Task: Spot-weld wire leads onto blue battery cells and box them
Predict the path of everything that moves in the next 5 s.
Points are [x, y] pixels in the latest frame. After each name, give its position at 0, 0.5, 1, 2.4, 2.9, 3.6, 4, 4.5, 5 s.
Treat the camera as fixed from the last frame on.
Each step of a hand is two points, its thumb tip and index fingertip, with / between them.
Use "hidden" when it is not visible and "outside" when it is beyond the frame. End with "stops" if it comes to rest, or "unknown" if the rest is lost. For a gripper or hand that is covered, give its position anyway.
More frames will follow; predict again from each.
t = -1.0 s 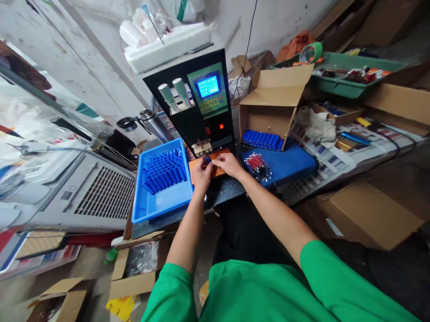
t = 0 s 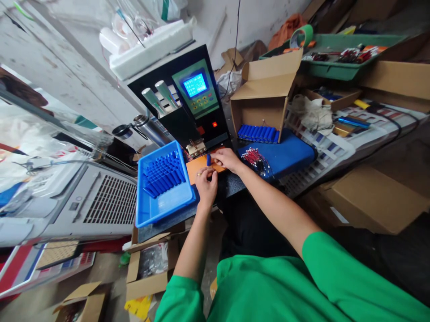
red and black wire lead: [216, 162] [212, 164] [215, 162] [216, 160] [210, 158] stops
left hand: [215, 171]/[215, 172] [211, 167]/[211, 170] [213, 166]/[211, 160] [208, 161]/[205, 156] [209, 161]/[207, 157] stops
right hand: [207, 154]/[216, 160] [207, 165]/[211, 166] [210, 156]/[215, 160] [211, 153]/[215, 157] [205, 152]/[210, 157] [203, 153]/[207, 158] stops

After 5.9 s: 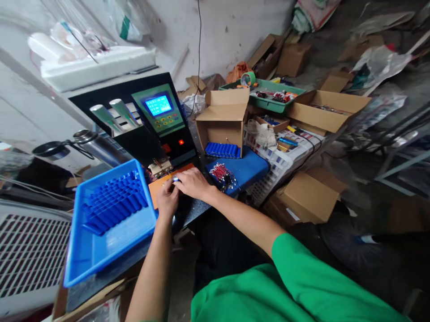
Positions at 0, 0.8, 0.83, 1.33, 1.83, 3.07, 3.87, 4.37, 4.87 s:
blue battery cell: [176, 181] [202, 158] [207, 153] hidden hidden hidden hidden hidden hidden
red and black wire lead: hidden hidden hidden hidden hidden [224, 146] [200, 168] [186, 186] [184, 198]
left hand: [179, 183]/[178, 176] [181, 182]/[178, 177] [181, 182]/[178, 177] [182, 183]/[182, 180] [181, 183]/[182, 181] [183, 183]/[183, 182] [196, 186]/[195, 183] [180, 195]/[183, 196] [178, 203]/[180, 205]
right hand: [174, 182]/[177, 180] [206, 159]/[208, 164] [212, 154]/[213, 160] [234, 146]/[234, 155] [240, 157]/[240, 160] [220, 144]/[222, 149] [195, 157]/[198, 163] [182, 174]/[187, 180] [179, 186]/[183, 189]

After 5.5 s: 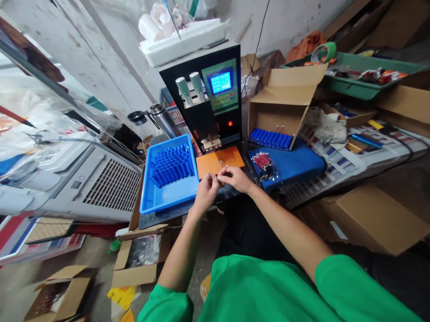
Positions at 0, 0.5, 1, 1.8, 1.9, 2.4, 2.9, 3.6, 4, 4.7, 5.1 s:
blue battery cell: hidden hidden [154, 190] [210, 157] [212, 156] [215, 155] stops
red and black wire lead: [220, 174] [237, 178] [237, 182] [245, 175] [243, 170] [225, 152] [220, 150] [219, 151] [219, 151] [223, 153] [225, 156]
left hand: [218, 177]/[216, 181] [168, 184]/[164, 179] [158, 189]/[155, 182] [216, 158]/[215, 155] [218, 158]/[217, 156] [221, 157]/[220, 154] [220, 156]/[220, 152] [219, 157]/[219, 152] [220, 157]/[219, 152] [220, 157]/[219, 157] [215, 165]/[215, 164]
right hand: [216, 177]/[220, 180] [230, 180]/[232, 182] [232, 185]/[233, 188] [240, 175]/[241, 177] [239, 170]/[239, 173] [225, 149]/[225, 152] [217, 150]/[217, 152] [217, 150]/[216, 152] [217, 152]/[217, 153] [223, 155]/[225, 159] [223, 155]/[225, 158]

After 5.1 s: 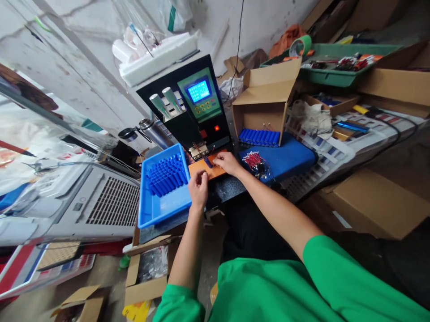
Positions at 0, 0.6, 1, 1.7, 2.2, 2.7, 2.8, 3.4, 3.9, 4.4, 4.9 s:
left hand: [206, 172]/[206, 171] [212, 168]/[212, 171] [213, 172]/[211, 167] [210, 162]/[209, 162] [213, 162]/[211, 161] [211, 163]/[210, 160] [212, 163]/[210, 159] [211, 163]/[211, 160] [211, 163]/[210, 161] [211, 163]/[210, 160] [213, 165]/[212, 165]
right hand: [213, 160]/[216, 164] [212, 166]/[213, 167] [215, 163]/[216, 165] [216, 158]/[218, 161] [215, 155]/[218, 160] [210, 154]/[213, 158] [209, 154]/[212, 158] [207, 157]/[209, 159] [207, 157]/[209, 160] [207, 157]/[208, 159] [210, 163]/[212, 164]

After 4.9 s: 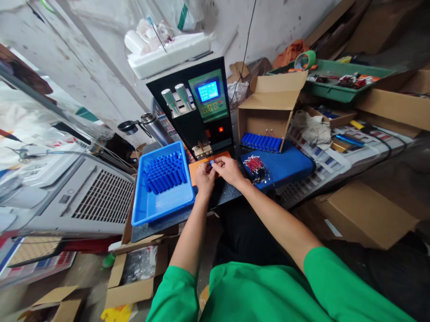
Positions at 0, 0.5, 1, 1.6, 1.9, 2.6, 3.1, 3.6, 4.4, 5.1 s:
blue battery cell: [212, 165] [236, 150] [275, 139] hidden hidden hidden hidden hidden hidden hidden
red and black wire lead: hidden hidden hidden hidden hidden hidden [260, 154] [267, 132] [216, 180] [229, 185]
left hand: [214, 165]/[213, 165] [219, 165]/[214, 162] [218, 165]/[215, 162] [218, 166]/[215, 162] [218, 167]/[216, 163] [217, 166]/[216, 163] [217, 166]/[215, 163] [217, 166]/[216, 164] [215, 182]/[216, 187] [158, 195]/[153, 186]
right hand: [213, 163]/[214, 164] [238, 148]/[237, 148] [275, 144]/[273, 138] [274, 143]/[277, 136] [267, 146]/[265, 145] [256, 153]/[262, 159] [255, 149]/[262, 155] [263, 128]/[265, 135] [213, 180]/[217, 182] [222, 188]/[226, 189]

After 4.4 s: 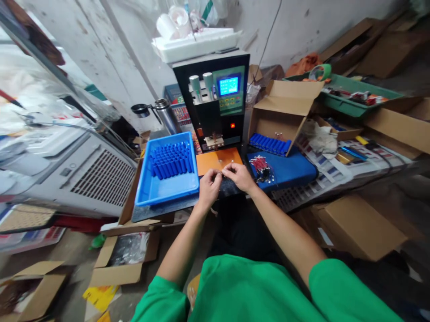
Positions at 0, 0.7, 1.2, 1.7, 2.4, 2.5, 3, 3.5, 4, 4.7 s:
blue battery cell: hidden [156, 177] [186, 162] [215, 155] stops
red and black wire lead: [224, 171] [235, 178] [237, 174] [240, 168] [222, 150] [222, 150] [221, 149] [221, 149] [221, 149] [224, 154]
left hand: [223, 172]/[222, 178] [161, 180]/[157, 171] [192, 164]/[185, 157] [221, 157]/[219, 155] stops
right hand: [221, 170]/[224, 173] [228, 179]/[230, 181] [232, 174]/[234, 177] [236, 165]/[238, 169] [219, 148]/[220, 152] [219, 148]/[220, 152] [218, 148]/[218, 151] [218, 148]/[219, 151] [218, 148]/[219, 152] [221, 154]/[224, 158]

